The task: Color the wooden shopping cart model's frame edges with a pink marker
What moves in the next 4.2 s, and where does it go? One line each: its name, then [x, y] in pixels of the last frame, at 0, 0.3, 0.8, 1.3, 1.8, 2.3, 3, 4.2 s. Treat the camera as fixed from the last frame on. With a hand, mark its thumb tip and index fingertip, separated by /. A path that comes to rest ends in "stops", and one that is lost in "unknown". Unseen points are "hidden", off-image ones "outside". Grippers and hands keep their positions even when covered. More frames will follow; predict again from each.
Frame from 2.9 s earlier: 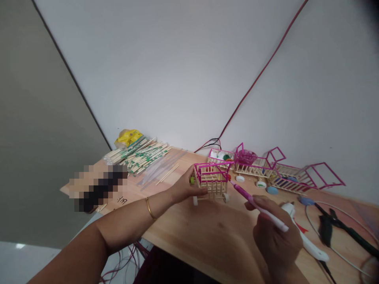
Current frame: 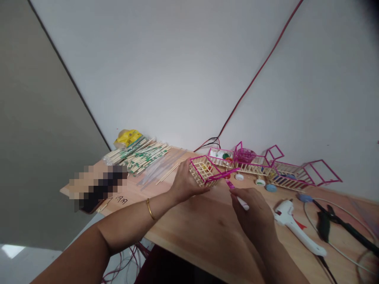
pink and white marker: [237, 195] [235, 193] [239, 196] [226, 205] [239, 199] [236, 201] [227, 206] [233, 201]
right hand: [232, 196]/[229, 192] [231, 196]/[228, 191] [235, 198]/[232, 193] [224, 205]/[219, 201] [234, 200]/[232, 195] [232, 201]/[229, 197] [224, 205]/[219, 202] [231, 202]/[227, 198]

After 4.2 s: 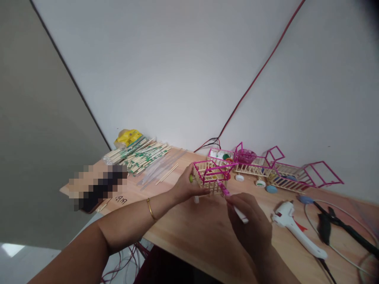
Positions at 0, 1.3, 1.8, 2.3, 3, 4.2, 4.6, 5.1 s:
pink and white marker: [232, 202] [238, 196] [235, 195] [231, 200] [231, 203] [221, 206] [222, 206] [220, 205]
left hand: [213, 193]/[205, 165] [205, 192]/[205, 170] [205, 190]/[206, 170] [207, 190]/[207, 167] [210, 197]/[205, 168] [213, 196]/[208, 168] [212, 199]/[208, 169] [212, 200]/[210, 169]
right hand: [229, 203]/[226, 198] [233, 200]/[232, 193] [231, 200]/[229, 193] [226, 203]/[223, 197] [225, 202]/[223, 196] [219, 208]/[215, 204] [220, 210]/[215, 204] [217, 210]/[212, 202]

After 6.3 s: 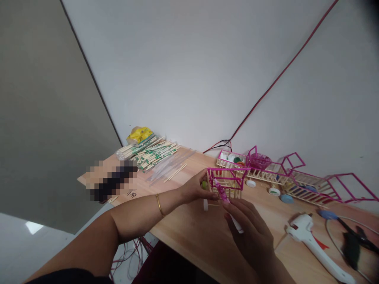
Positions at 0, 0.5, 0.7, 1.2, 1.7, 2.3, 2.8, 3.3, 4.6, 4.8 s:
pink and white marker: [229, 207] [228, 207] [229, 209] [235, 209] [239, 206] [263, 208] [274, 209] [274, 210] [269, 210] [251, 209]
left hand: [222, 201]/[221, 174] [222, 199]/[222, 173] [221, 198]/[220, 172] [222, 197]/[216, 168] [222, 197]/[215, 165] [217, 192]/[218, 168] [213, 188]/[221, 174] [213, 187]/[221, 177] [216, 190]/[220, 171] [220, 193]/[219, 170]
right hand: [228, 212]/[222, 204] [227, 212]/[221, 204] [227, 212]/[221, 205] [232, 212]/[227, 204] [236, 209]/[231, 202] [261, 207]/[255, 202] [274, 211]/[266, 201] [273, 211]/[265, 202] [267, 208]/[259, 203] [249, 213]/[245, 205]

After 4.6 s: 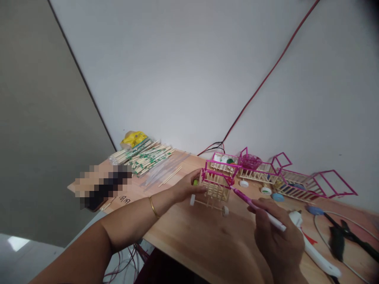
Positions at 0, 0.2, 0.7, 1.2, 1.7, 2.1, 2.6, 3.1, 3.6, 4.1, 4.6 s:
wooden shopping cart model with pink edges: [216, 186] [215, 184] [215, 183] [211, 179] [209, 185] [208, 188] [209, 188] [210, 190] stops
pink and white marker: [258, 209] [242, 209] [235, 208] [242, 211] [266, 206] [251, 211] [254, 210] [269, 207] [263, 205] [260, 209] [261, 214]
left hand: [208, 192]/[212, 173] [213, 195]/[211, 172] [215, 198]/[211, 172] [214, 198]/[204, 165] [194, 178]/[212, 182] [196, 180]/[214, 181] [183, 189]/[198, 184] [196, 183]/[214, 181] [199, 185]/[212, 187] [200, 185]/[213, 186] [200, 185]/[216, 182]
right hand: [256, 207]/[249, 202] [240, 212]/[235, 205] [233, 210]/[228, 204] [240, 209]/[235, 208] [269, 210]/[260, 202] [250, 215]/[244, 205] [254, 214]/[248, 204] [275, 207]/[263, 202] [269, 204]/[258, 201] [263, 211]/[254, 204] [264, 220]/[254, 209]

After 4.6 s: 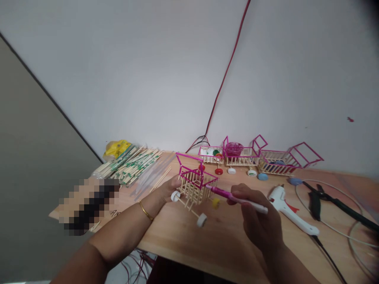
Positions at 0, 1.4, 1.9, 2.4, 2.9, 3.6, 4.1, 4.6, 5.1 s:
wooden shopping cart model with pink edges: [196, 187] [196, 188] [197, 190] [198, 192] [206, 180] [196, 179] [198, 180] [198, 179] [205, 192]
pink and white marker: [238, 199] [236, 201] [237, 180] [234, 180] [243, 175] [251, 180] [236, 183] [237, 186] [231, 185]
right hand: [241, 203]/[232, 195] [238, 203]/[232, 200] [223, 189]/[228, 183] [221, 189]/[228, 184] [223, 184]/[232, 180] [255, 183]/[246, 173] [237, 185]/[233, 181] [238, 186]/[232, 184] [233, 187]/[227, 182]

